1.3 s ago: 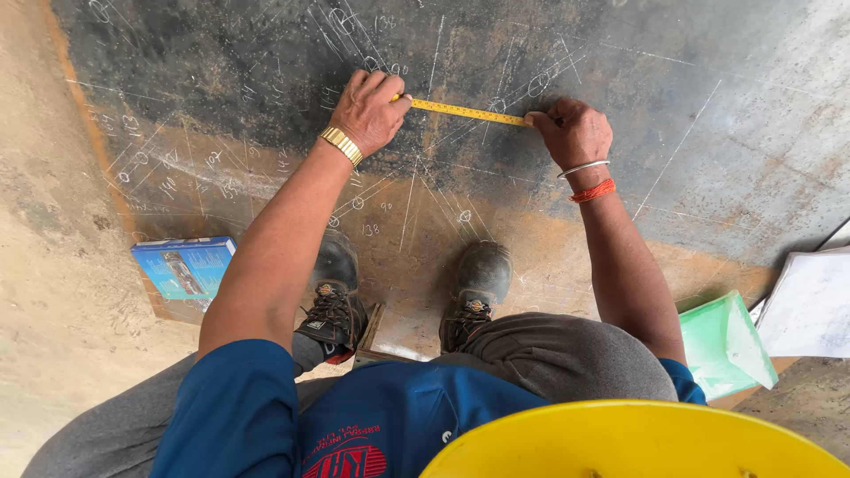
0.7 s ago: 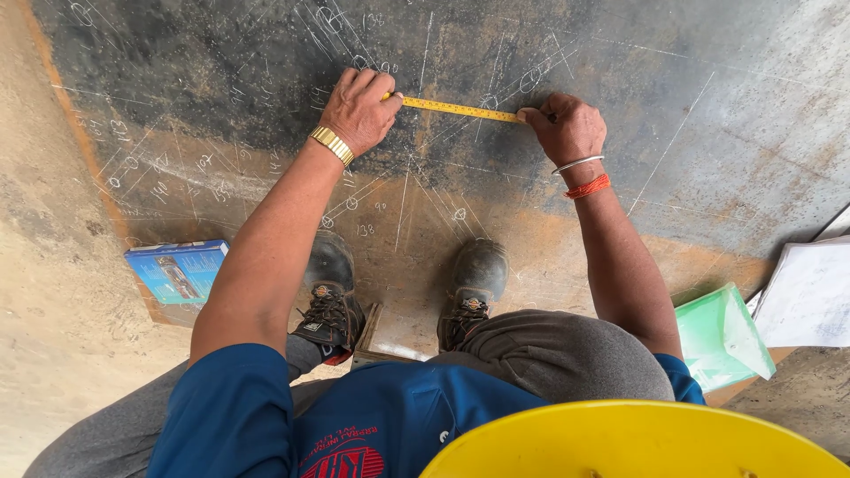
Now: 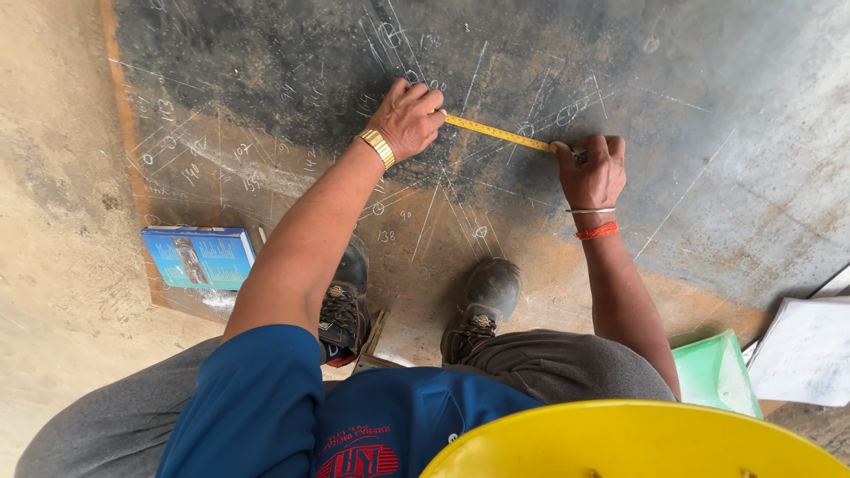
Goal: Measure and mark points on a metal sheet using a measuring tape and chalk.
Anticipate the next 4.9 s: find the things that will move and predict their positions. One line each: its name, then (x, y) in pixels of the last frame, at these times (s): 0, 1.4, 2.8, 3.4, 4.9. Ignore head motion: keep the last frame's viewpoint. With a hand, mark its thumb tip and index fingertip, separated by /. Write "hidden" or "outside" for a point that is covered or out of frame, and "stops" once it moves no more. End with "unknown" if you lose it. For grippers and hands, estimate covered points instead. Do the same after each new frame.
yellow measuring tape: (495, 131) (501, 132) (494, 134) (409, 164) (410, 164)
small white chalk piece: (578, 151) hidden (561, 148) (481, 133) (492, 125)
left hand: (437, 126)/(435, 119) (435, 125)/(436, 116) (428, 122)/(429, 118) (345, 148)/(350, 144) (344, 148)/(349, 143)
right hand: (553, 146)/(580, 149) (564, 156)/(567, 143) (567, 159)/(563, 148) (482, 138)/(485, 133) (494, 126)/(496, 129)

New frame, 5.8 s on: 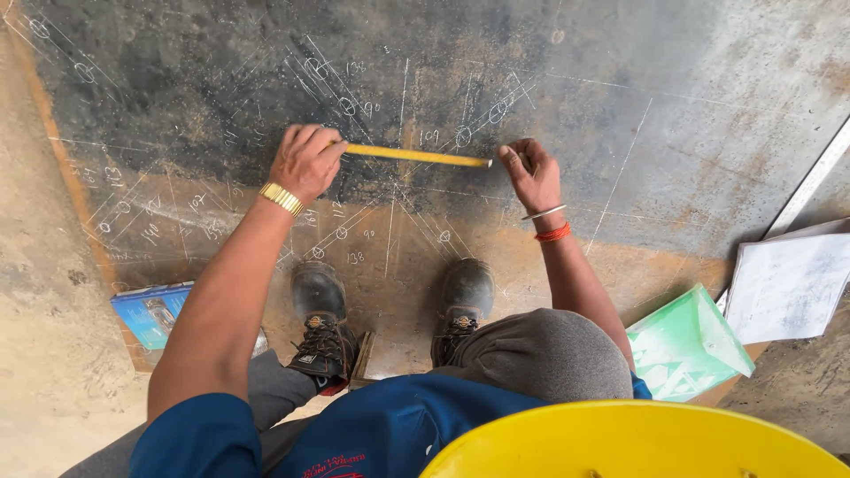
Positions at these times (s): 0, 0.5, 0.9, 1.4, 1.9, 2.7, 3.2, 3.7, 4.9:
yellow measuring tape: (416, 155) (457, 119) stops
left hand: (337, 155)/(344, 146) (384, 115)/(390, 108) stops
right hand: (504, 151)/(510, 154) (530, 123)/(546, 136) (540, 120)/(550, 132) (544, 117)/(551, 130) stops

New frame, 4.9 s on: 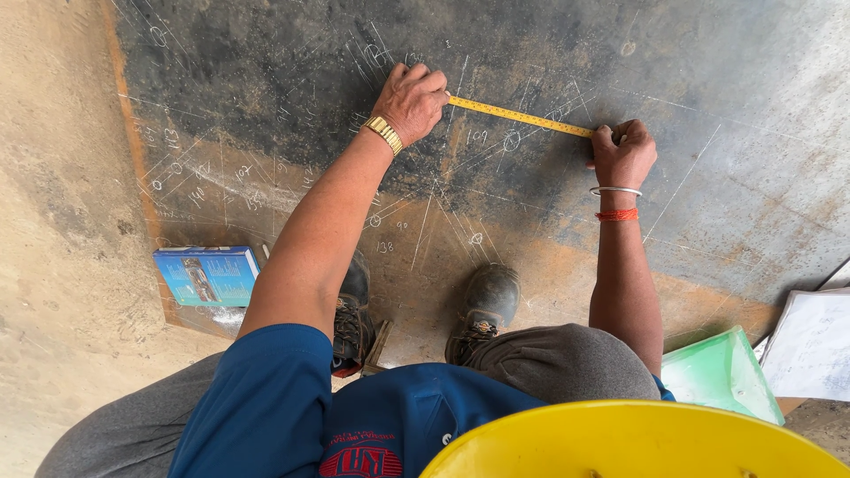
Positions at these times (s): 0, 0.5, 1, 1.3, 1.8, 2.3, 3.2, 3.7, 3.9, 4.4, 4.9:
yellow measuring tape: (518, 116) (520, 120) (523, 119) (520, 118) (421, 160) (419, 162) (421, 163) (420, 162) (419, 164) (442, 224) (457, 263)
small white chalk piece: hidden hidden hidden hidden (514, 132) (497, 101) (511, 99) (513, 106) (528, 96) hidden hidden
left hand: (443, 104)/(442, 101) (444, 107)/(447, 106) (445, 107)/(449, 103) (442, 109)/(445, 103) (339, 159)/(345, 151) (339, 161)/(345, 153) (339, 160)/(345, 154) (338, 159)/(343, 153) (338, 162)/(343, 153) (370, 246)/(372, 242) (379, 281)/(375, 277)
right hand: (606, 127)/(612, 138) (607, 129)/(611, 141) (608, 127)/(613, 142) (609, 128)/(615, 142) (519, 136)/(527, 128) (500, 108)/(500, 102) (516, 103)/(516, 101) (516, 112)/(517, 112) (535, 104)/(538, 102) (540, 198)/(535, 185) (545, 236)/(538, 239)

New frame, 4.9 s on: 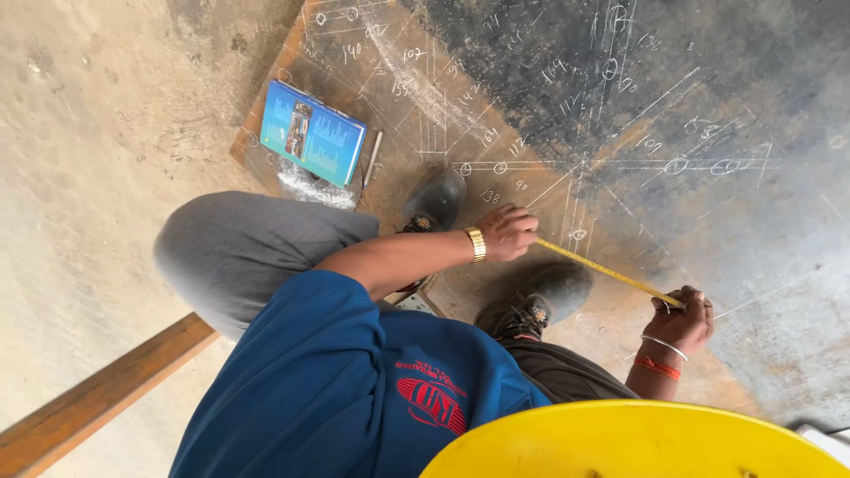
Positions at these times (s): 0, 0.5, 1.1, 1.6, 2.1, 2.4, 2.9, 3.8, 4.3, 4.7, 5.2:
yellow measuring tape: (607, 271) (596, 283) (589, 275) (650, 264) (639, 228) (626, 224) (597, 201) (600, 194) stops
small white chalk piece: hidden hidden hidden (747, 376) (733, 346) (708, 323) hidden hidden hidden hidden hidden
left hand: (525, 246)/(524, 241) (526, 250)/(529, 247) (521, 228)/(522, 228) unknown
right hand: (703, 295)/(694, 293) (670, 316)/(667, 324) (661, 321)/(663, 328) (712, 335)/(718, 356) (706, 311)/(708, 319) (687, 291)/(685, 303) (641, 244)/(650, 258) (644, 236)/(651, 250) stops

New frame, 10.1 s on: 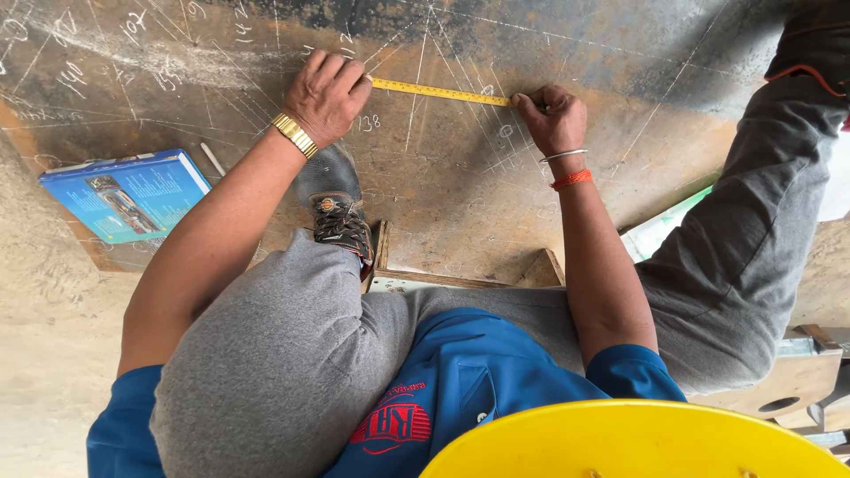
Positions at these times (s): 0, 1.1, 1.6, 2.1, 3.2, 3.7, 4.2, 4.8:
yellow measuring tape: (440, 92) (441, 92) (451, 240) (443, 235) (440, 234) (443, 233) (467, 155) (468, 131)
small white chalk piece: hidden (545, 108) (491, 98) (434, 87) (446, 85) hidden hidden (568, 141)
left hand: (362, 87)/(361, 83) (363, 89)/(363, 80) (396, 196)/(379, 199) (390, 203)/(385, 206) (388, 205)/(386, 205) (388, 204)/(385, 202) (399, 154)/(400, 149) (391, 130)/(397, 119)
right hand: (517, 97)/(532, 104) (517, 97)/(537, 102) (527, 113)/(520, 94) (438, 98)/(443, 98) (450, 96)/(454, 95) (461, 116)/(464, 120) (542, 156)/(539, 153) (546, 130)/(567, 144)

